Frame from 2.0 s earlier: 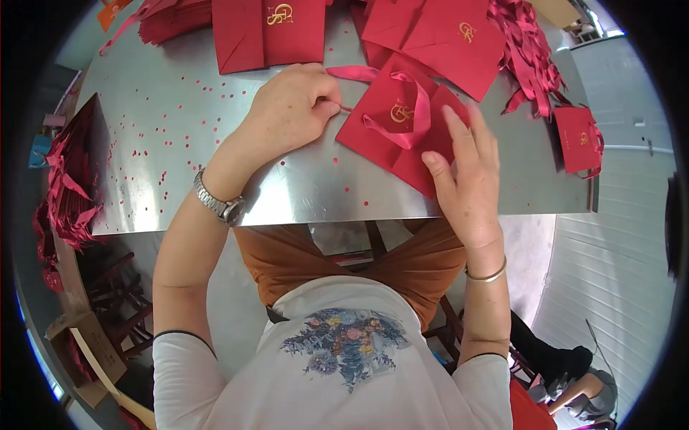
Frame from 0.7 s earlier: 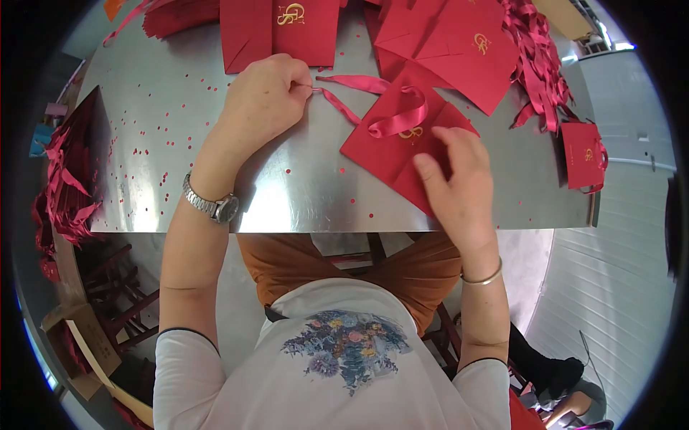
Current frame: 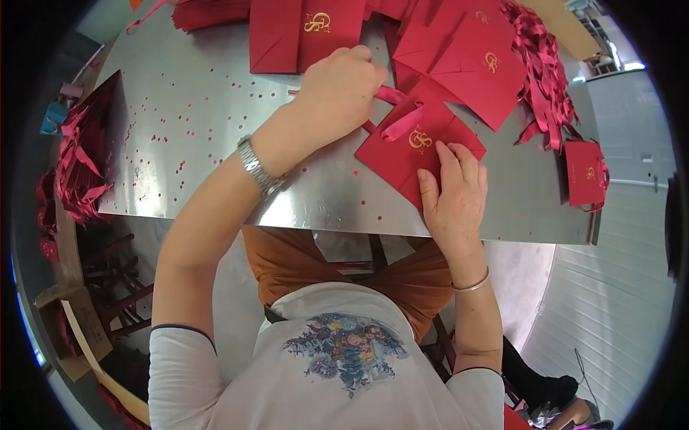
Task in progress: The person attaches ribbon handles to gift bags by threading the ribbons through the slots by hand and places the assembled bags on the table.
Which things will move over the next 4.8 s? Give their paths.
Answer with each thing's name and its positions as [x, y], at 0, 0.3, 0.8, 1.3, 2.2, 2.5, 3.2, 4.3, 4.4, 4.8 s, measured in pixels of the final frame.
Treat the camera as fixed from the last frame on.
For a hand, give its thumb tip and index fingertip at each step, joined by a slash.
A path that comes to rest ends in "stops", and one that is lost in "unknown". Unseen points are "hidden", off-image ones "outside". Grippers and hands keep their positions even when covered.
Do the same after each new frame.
red gift bag with gold logo: [418, 145] [413, 148] [409, 158] [427, 114] [396, 153] stops
pink satin ribbon: [394, 107] [375, 93] [364, 101] [341, 18] [389, 77] stops
left hand: [367, 84]/[372, 80] [347, 73]/[349, 69] [354, 68]/[355, 52] [308, 147]/[312, 121] [362, 195]/[368, 177] [366, 192]/[372, 176] [355, 191]/[353, 161] [212, 56]/[162, 47] [208, 54]/[153, 39] [203, 67]/[148, 53]
right hand: [422, 171]/[441, 144] [419, 174]/[438, 146] [399, 242]/[417, 181] [520, 157]/[504, 143] [529, 154]/[529, 152] stops

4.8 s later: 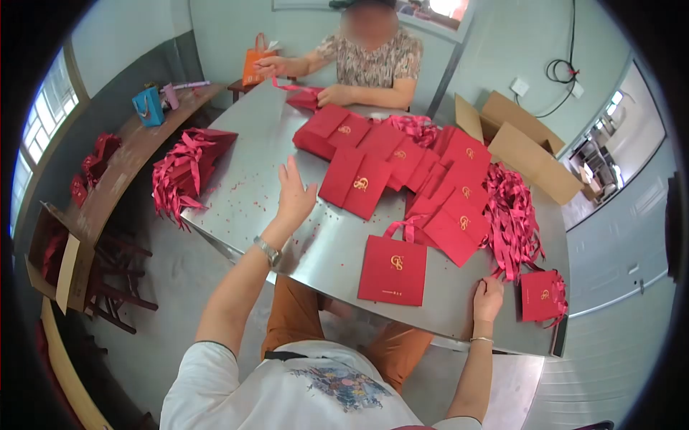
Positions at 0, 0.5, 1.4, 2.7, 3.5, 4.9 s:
pink satin ribbon: [496, 273] [496, 273] [497, 274] [547, 330] [536, 305] [409, 307]
left hand: [312, 185]/[287, 155] [300, 180]/[270, 150] [272, 208]/[250, 181] [393, 250]/[396, 242] [396, 252]/[402, 246] [403, 255]/[409, 252]
right hand: [484, 283]/[486, 280] [483, 280]/[485, 280] [484, 282]/[486, 279] [567, 337]/[567, 333] [530, 311]/[534, 306] [415, 258]/[417, 257]

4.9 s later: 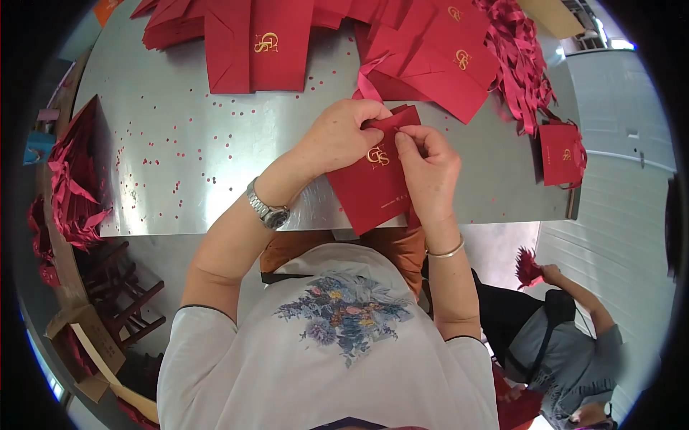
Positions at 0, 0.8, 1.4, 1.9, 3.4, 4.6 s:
red gift bag with gold logo: [377, 177] [379, 183] [371, 189] [373, 191] [362, 172] [378, 179]
pink satin ribbon: [368, 82] [373, 86] [378, 111] [382, 132] hidden [412, 115]
pink satin ribbon: [412, 218] [416, 210] [419, 216] [419, 202] [454, 200] [432, 156]
left hand: [379, 134]/[388, 123] [382, 134]/[391, 129] [391, 144]/[397, 140] [331, 92]/[334, 79] [328, 129]/[326, 126] [369, 150]/[374, 145]
right hand: [401, 135]/[403, 131] [395, 140]/[404, 129] [394, 157]/[407, 146] [394, 173]/[401, 145] [466, 263]/[473, 212] [394, 166]/[390, 161]

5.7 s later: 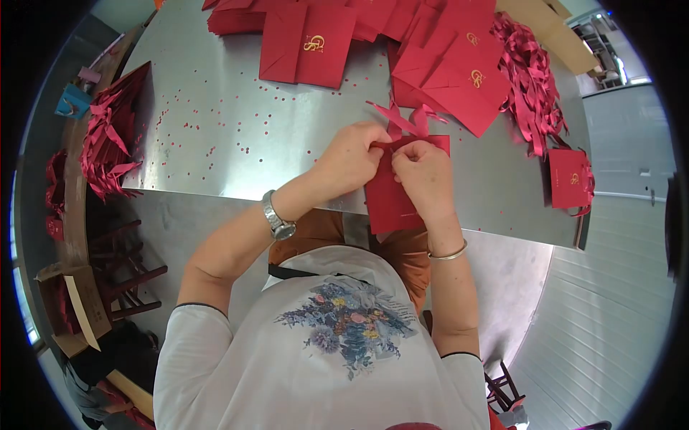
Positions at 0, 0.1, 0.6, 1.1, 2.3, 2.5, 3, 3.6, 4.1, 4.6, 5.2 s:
red gift bag with gold logo: [396, 191] [394, 194] [399, 193] [403, 186] [412, 170] [415, 172] [412, 169] [411, 169] [411, 168] [410, 168] [420, 166]
pink satin ribbon: [422, 116] [421, 116] [423, 116] [414, 116] [402, 108] [402, 108] [402, 108] [402, 108] [402, 108] [402, 108] [408, 107]
pink satin ribbon: [401, 124] [400, 123] [399, 118] [429, 135] [395, 139] [417, 136] [402, 141] [396, 140] [383, 125] [384, 125] [398, 126]
left hand: [378, 149]/[386, 140] [379, 150]/[386, 142] [381, 158]/[392, 148] [381, 140]/[388, 135] [327, 98]/[332, 92] [409, 144]/[402, 130] [390, 106]/[388, 105] [381, 114]/[375, 111] [358, 125]/[366, 114] [354, 116]/[354, 108] [367, 152]/[352, 148]
right hand: [398, 155]/[396, 157] [396, 153]/[396, 155] [398, 150]/[401, 152] [393, 158]/[402, 151] [414, 199]/[455, 166] [413, 199]/[451, 166] [414, 199]/[445, 171] [414, 199]/[443, 170] unknown

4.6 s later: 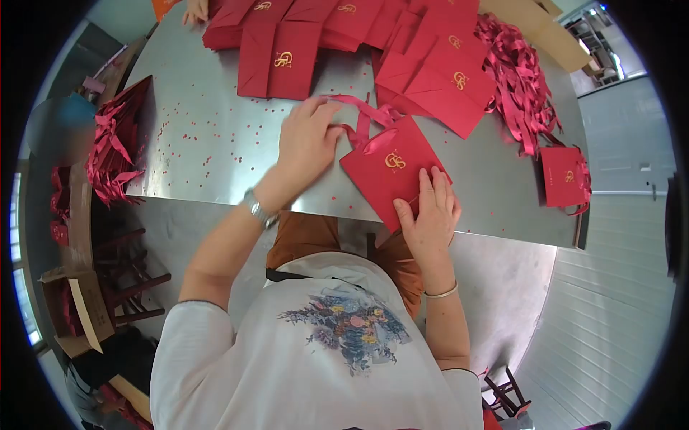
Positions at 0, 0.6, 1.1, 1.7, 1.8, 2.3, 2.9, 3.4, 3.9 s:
red gift bag with gold logo: [395, 172] [406, 170] [465, 175] [560, 177] stops
pink satin ribbon: [385, 113] [390, 113] [467, 123] hidden hidden hidden hidden hidden hidden
pink satin ribbon: [366, 131] [381, 132] [457, 119] hidden hidden hidden hidden hidden hidden
red gift bag with gold logo: [450, 90] [450, 90] [450, 90] [450, 90] [450, 90] [453, 98] [397, 158] [402, 164] [394, 175]
pink satin ribbon: hidden hidden hidden hidden hidden hidden [471, 105] [496, 159] [490, 151]
left hand: [337, 124]/[337, 116] [351, 158]/[338, 155] [405, 145]/[405, 132] [383, 175]/[385, 171] [382, 176]/[385, 172] [376, 178]/[380, 170] [387, 139]/[392, 114] [391, 137]/[396, 115] [396, 144]/[398, 130]
right hand: [399, 200]/[426, 172] [402, 204]/[435, 177] [498, 199]/[498, 199] [548, 224]/[555, 222] [538, 207]/[547, 200] [468, 121]/[474, 117] [475, 106]/[482, 99] [491, 193]/[499, 182] [445, 165]/[448, 162]

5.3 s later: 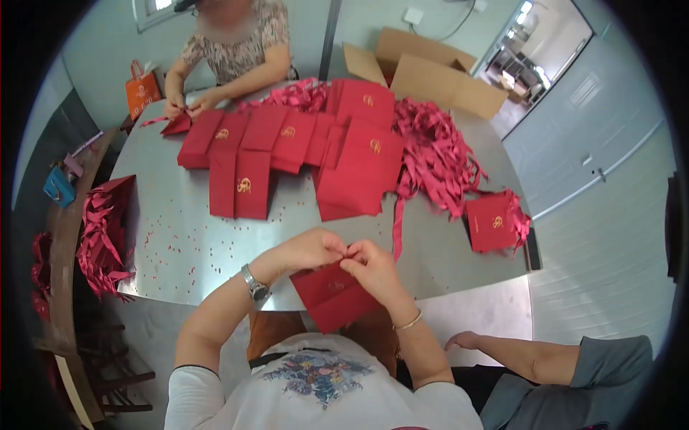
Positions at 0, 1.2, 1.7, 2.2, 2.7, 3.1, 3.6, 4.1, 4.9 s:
red gift bag with gold logo: [339, 292] [335, 281] [334, 265] [335, 268] [339, 273] [342, 278] [344, 286] [349, 277] [343, 281]
pink satin ribbon: [397, 231] [366, 259] [384, 267] [377, 257] [371, 254] [369, 256] [359, 236] [356, 232] [370, 251]
left hand: [340, 258]/[345, 261] [311, 258]/[306, 255] [301, 243]/[297, 241] [311, 246]/[307, 244] [315, 253]/[313, 248] [318, 263]/[317, 254] [335, 268]/[333, 259] [333, 256]/[333, 251] [329, 261]/[332, 255]
right hand: [343, 263]/[351, 254] [378, 269]/[379, 252] [413, 296]/[408, 282] [412, 296]/[408, 268] [390, 289]/[385, 268] [365, 283]/[358, 265] [347, 262]/[339, 251] [360, 259]/[361, 243] [343, 267]/[345, 269]

